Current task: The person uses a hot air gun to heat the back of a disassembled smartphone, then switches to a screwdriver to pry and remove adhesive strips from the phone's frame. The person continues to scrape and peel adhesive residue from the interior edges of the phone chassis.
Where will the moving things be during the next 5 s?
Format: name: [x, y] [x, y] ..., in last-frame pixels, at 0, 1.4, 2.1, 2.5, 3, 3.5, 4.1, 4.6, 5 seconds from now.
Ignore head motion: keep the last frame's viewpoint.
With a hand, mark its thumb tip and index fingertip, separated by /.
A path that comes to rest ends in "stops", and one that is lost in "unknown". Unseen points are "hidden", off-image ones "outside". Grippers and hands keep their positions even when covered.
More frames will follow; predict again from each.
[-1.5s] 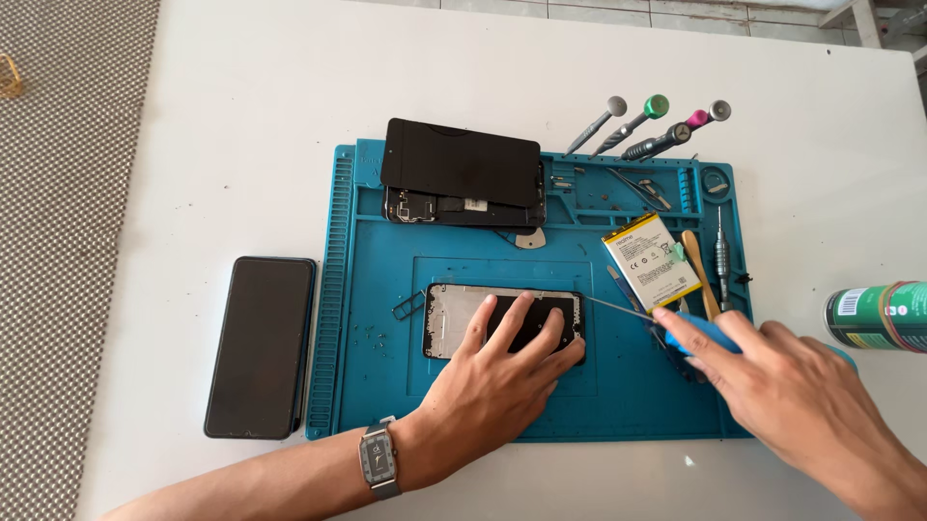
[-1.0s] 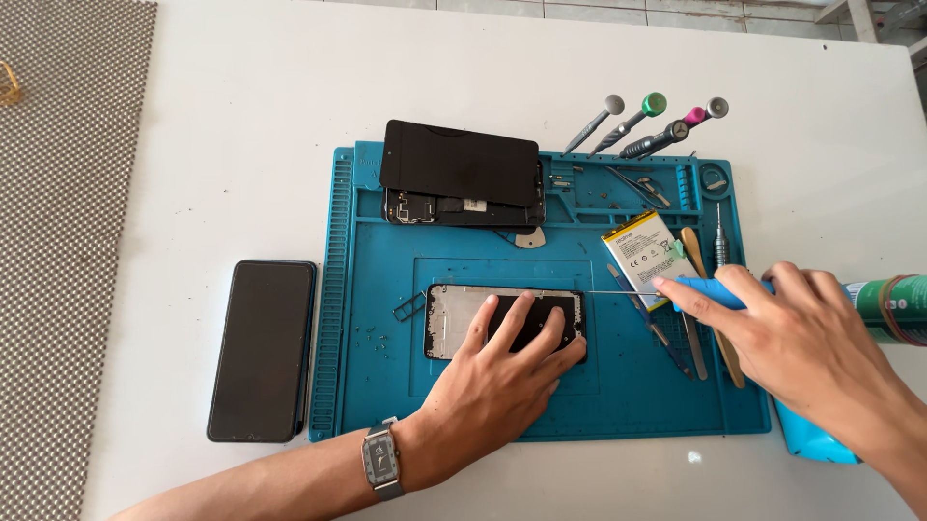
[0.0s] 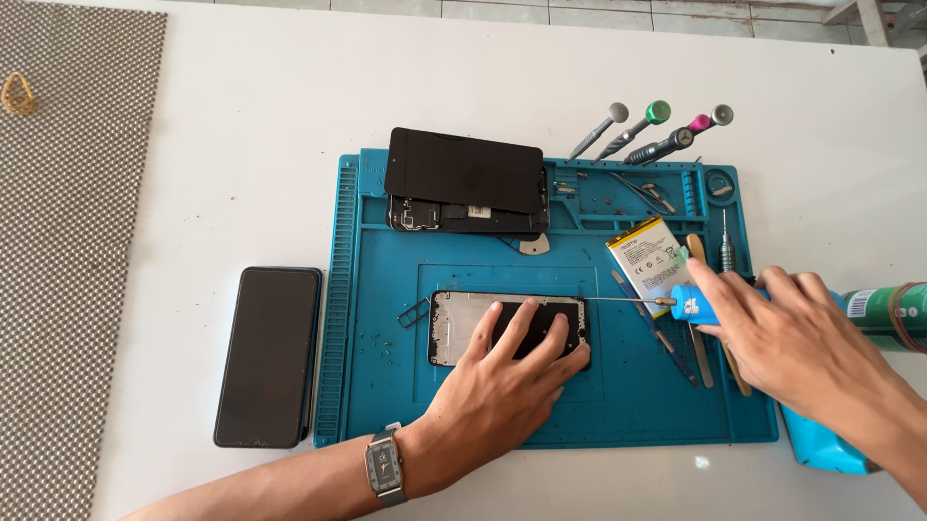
silver and black phone chassis frame: [508, 330] [506, 333] [517, 315] [526, 337] [532, 334] [526, 330] [524, 333] [526, 332] [528, 341]
blue electric glue remover tool: [731, 305] [732, 301] [647, 372] [626, 422] [630, 494] outside outside [635, 517] [622, 474]
left hand: [557, 399]/[586, 350] [556, 400]/[585, 352] [552, 405]/[564, 395] [561, 449]/[525, 435] [540, 426]/[536, 418] [540, 424]/[544, 406] [540, 425]/[543, 412] [565, 439]/[561, 424] [560, 429]/[558, 417]
right hand: [718, 332]/[696, 259] [703, 322]/[704, 269] [617, 386]/[632, 344] [592, 418]/[589, 395] [632, 493]/[633, 462] outside/[615, 461] outside/[623, 473] [649, 511]/[629, 450] [643, 449]/[601, 386]

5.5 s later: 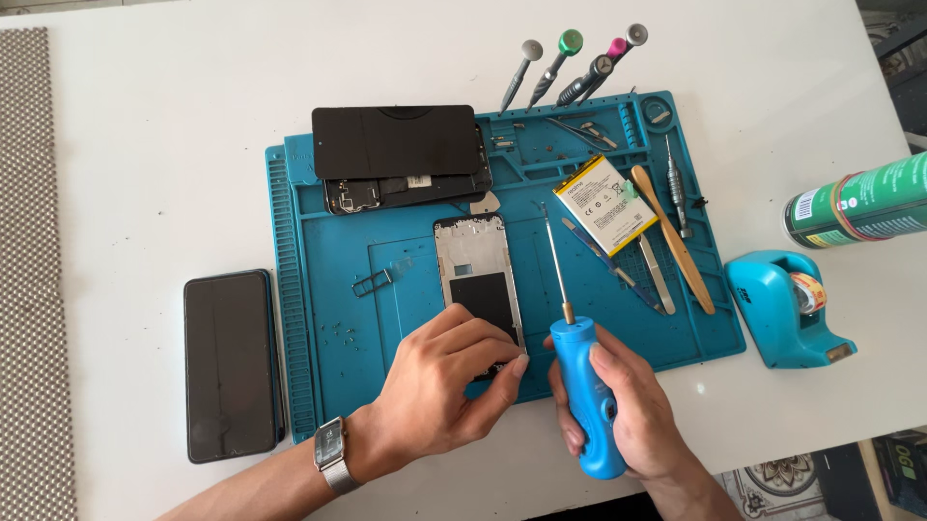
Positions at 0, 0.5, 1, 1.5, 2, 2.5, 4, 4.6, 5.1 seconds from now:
blue electric glue remover tool: [587, 391] [584, 395] [559, 417] [554, 411] [563, 390] [552, 383] [549, 381] [514, 382] [496, 456]
curved metal tweezers: [656, 275] [656, 275] [656, 275] [656, 275] [656, 275] [656, 275] [656, 275] [656, 275] [633, 312]
left hand: [516, 371]/[511, 360] [520, 374]/[510, 369] [495, 314]/[509, 314] [488, 306]/[502, 305] [522, 340]/[526, 301] [524, 339]/[531, 302] [522, 342]/[528, 311] [525, 348]/[532, 312] [533, 412]/[528, 403]
right hand: [601, 343]/[548, 342] [607, 346]/[545, 351] [570, 384]/[523, 388] [561, 380]/[511, 368] [575, 364]/[533, 334] [550, 421]/[537, 312] [548, 418]/[542, 308] [523, 427]/[541, 311] [624, 321]/[641, 313]

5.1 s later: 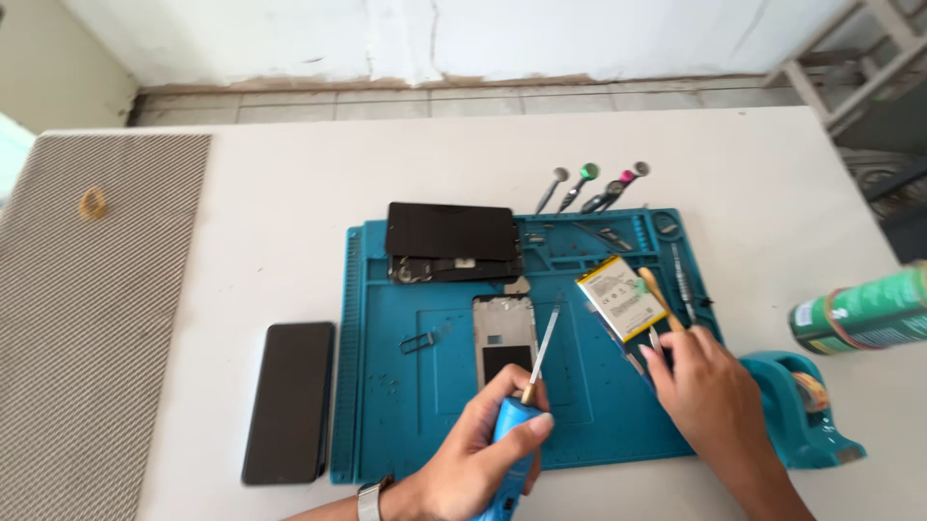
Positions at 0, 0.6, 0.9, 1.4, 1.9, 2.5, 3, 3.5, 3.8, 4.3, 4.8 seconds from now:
blue electric glue remover tool: [508, 453] [545, 463] [548, 467] [548, 468] [554, 472] [562, 488] [573, 500] [532, 472] [541, 445] [673, 328] [808, 184]
curved metal tweezers: [656, 342] [620, 353] [601, 368] [587, 369] [582, 378] [589, 386] [626, 391] [703, 302] [680, 309] [681, 324] [681, 324]
left hand: [547, 415]/[544, 410] [545, 410]/[562, 414] [548, 412]/[566, 420] [554, 420]/[566, 426] [560, 428]/[569, 432] [568, 458]/[580, 459] [576, 489]/[590, 489] [524, 442]/[547, 437] [542, 414]/[546, 398] [558, 455]/[533, 371] [410, 397]/[414, 350]
right hand: [648, 351]/[666, 346] [631, 357]/[599, 335] [599, 378]/[586, 355] [583, 380]/[587, 370] [580, 377]/[563, 365] [590, 380]/[578, 384] [625, 384]/[614, 386] [705, 306]/[707, 302] [675, 309]/[690, 292] [640, 363]/[646, 331] [765, 192]/[799, 172]

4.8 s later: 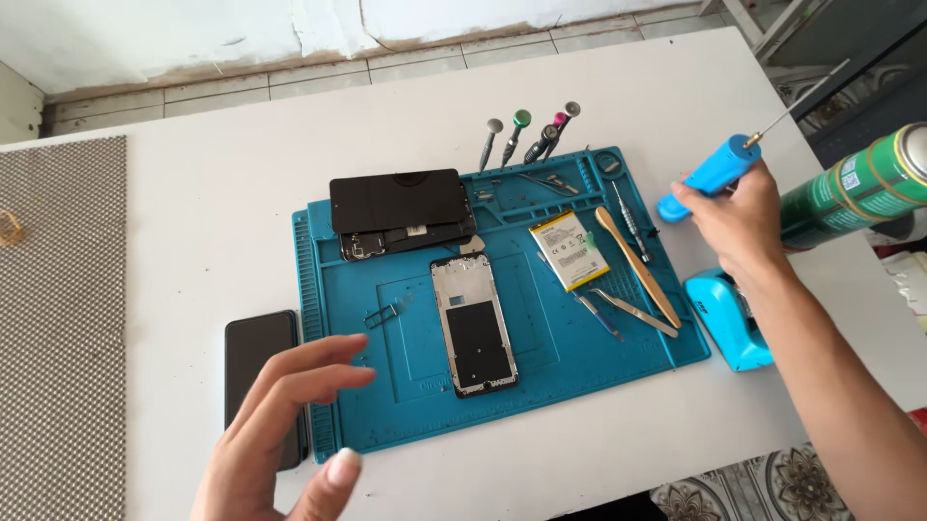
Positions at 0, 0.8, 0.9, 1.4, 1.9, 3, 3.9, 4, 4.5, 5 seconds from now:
silver and black phone chassis frame: [474, 324] [474, 324] [474, 324] [455, 317] [454, 318] [443, 308] [437, 316] [426, 333] [373, 314] [374, 327]
blue electric glue remover tool: [713, 175] [679, 191] stops
black screwdriver with pink cap: [550, 137] [550, 137] [550, 137] [537, 141] [463, 152] [438, 166] [497, 317] [494, 328] [567, 325] [530, 371]
left hand: [353, 429]/[361, 384] [446, 377]/[404, 325] [452, 381]/[413, 329] [469, 404]/[431, 345] [466, 403]/[432, 347] [459, 394]/[428, 337] [441, 380]/[411, 333] [433, 379]/[413, 340] [423, 340]/[422, 317] [437, 356]/[425, 322]
right hand: [677, 187]/[701, 166] [640, 285]/[698, 188] [605, 253]/[630, 176] [542, 159]/[543, 149] [539, 161]/[525, 130] [456, 158]/[445, 152] [481, 322]/[489, 323] [475, 333]/[480, 331] [572, 326]/[528, 305] [499, 353]/[488, 327]

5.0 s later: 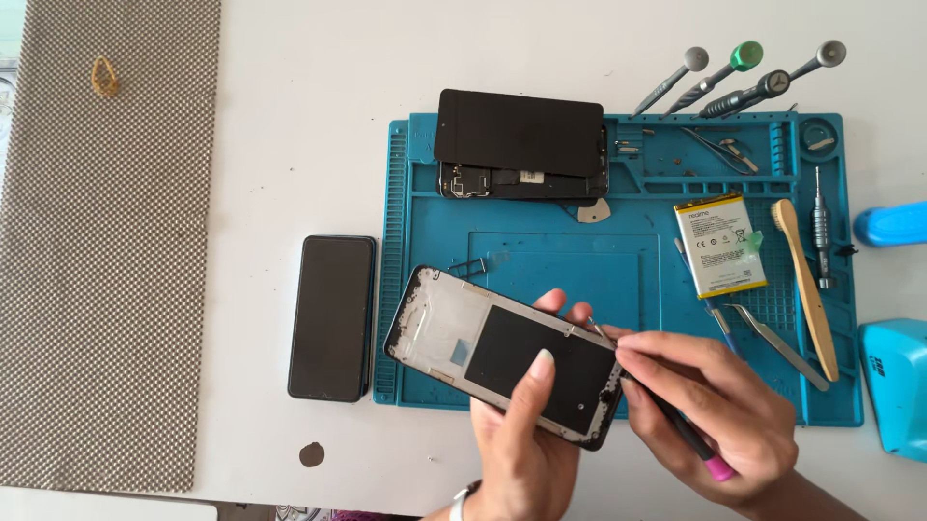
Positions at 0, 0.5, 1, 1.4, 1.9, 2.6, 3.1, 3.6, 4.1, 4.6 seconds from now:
silver and black phone chassis frame: [504, 357] [493, 349] [492, 347] [488, 347] [487, 347] [481, 345] [481, 341] [492, 344] [509, 347] [492, 340]
black screwdriver with pink cap: [674, 412] [693, 428] [691, 432] [693, 429] [690, 426] [679, 407] [674, 400] [660, 404] [655, 417] [660, 430]
left hand: [555, 363]/[541, 308] [566, 349]/[539, 307] [563, 345]/[539, 305] [555, 343]/[529, 306] [554, 341]/[528, 304] [551, 341]/[524, 305] [554, 341]/[540, 308] [570, 350]/[560, 315] [583, 351]/[556, 302] [569, 338]/[539, 296]
right hand: [634, 375]/[631, 343] [651, 385]/[641, 359] [655, 388]/[645, 367] [657, 387]/[647, 365] [656, 385]/[646, 363] [638, 368]/[633, 349] [619, 373]/[616, 344] [605, 378]/[607, 346] [610, 388]/[612, 353] [616, 391]/[614, 364]

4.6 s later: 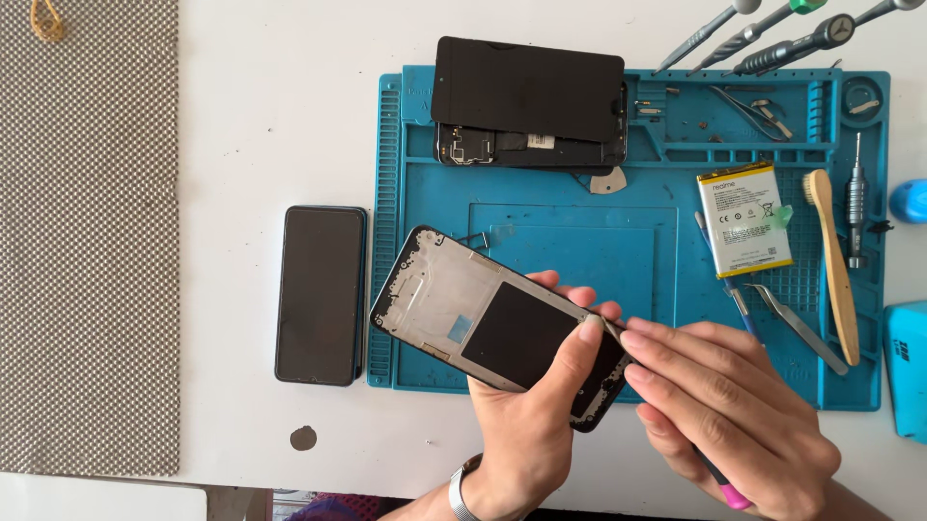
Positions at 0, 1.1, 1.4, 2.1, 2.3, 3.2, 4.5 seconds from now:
silver and black phone chassis frame: [498, 327] [495, 324] [495, 325] [501, 320] [500, 316] [517, 318] [515, 314]
black screwdriver with pink cap: [687, 436] [674, 425] [677, 426] [680, 411] [679, 404] stops
left hand: [587, 329]/[553, 278] [585, 329]/[550, 276] [586, 330]/[551, 278] [586, 325]/[554, 274] [585, 322]/[553, 273] [593, 328]/[572, 285] [585, 323]/[572, 284]
right hand: [638, 391]/[638, 361] [631, 385]/[630, 356] [632, 385]/[631, 355] [640, 368]/[636, 342] [638, 364]/[632, 338] stops

